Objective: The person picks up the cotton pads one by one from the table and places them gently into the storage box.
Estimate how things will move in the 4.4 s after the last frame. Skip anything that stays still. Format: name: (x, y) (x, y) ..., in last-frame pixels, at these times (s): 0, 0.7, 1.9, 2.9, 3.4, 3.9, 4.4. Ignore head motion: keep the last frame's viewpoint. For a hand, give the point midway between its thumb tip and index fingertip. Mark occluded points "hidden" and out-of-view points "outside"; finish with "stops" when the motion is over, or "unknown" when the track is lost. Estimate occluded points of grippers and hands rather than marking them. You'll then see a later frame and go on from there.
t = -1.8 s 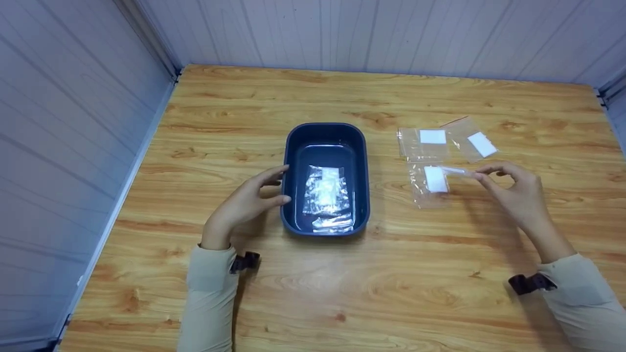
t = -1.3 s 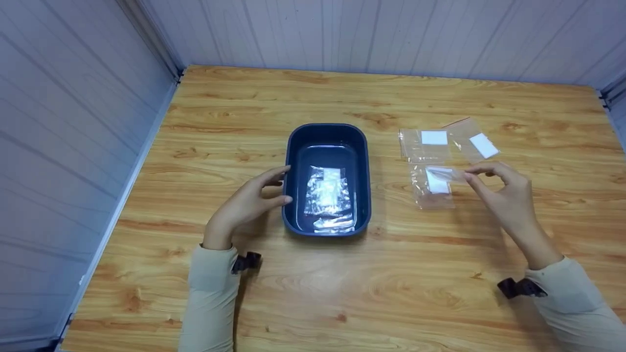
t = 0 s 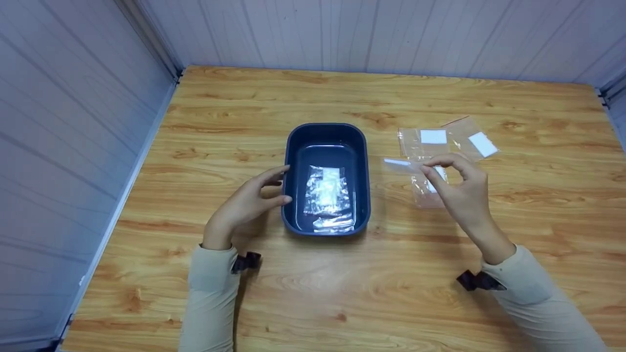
cotton pad in clear zip bag: (402, 164) (378, 160) (341, 157) (328, 144) (321, 149) (323, 177) (323, 177)
right hand: (421, 165) (397, 161) (357, 153) (341, 140) (335, 142) (333, 144) (340, 142)

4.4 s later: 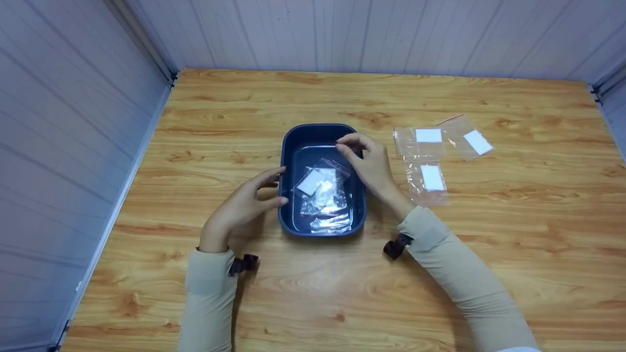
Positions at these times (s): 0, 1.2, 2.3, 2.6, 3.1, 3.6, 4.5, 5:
right hand: (336, 142) (375, 160) (409, 170) (411, 173) (412, 189) stops

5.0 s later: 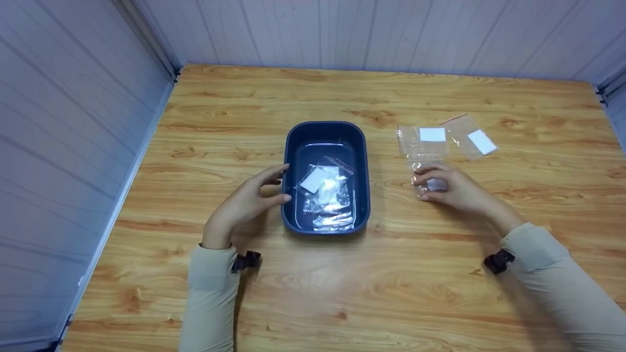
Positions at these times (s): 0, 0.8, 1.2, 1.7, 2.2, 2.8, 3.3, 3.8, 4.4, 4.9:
cotton pad in clear zip bag: (429, 180) (429, 177) (425, 175) (420, 171) (417, 169) (410, 170) (401, 169) (385, 164) (363, 160) (343, 160)
right hand: (414, 190) (418, 190) (420, 185) (425, 179) (429, 175) (423, 178) (415, 177) (400, 173) (378, 170) (358, 168)

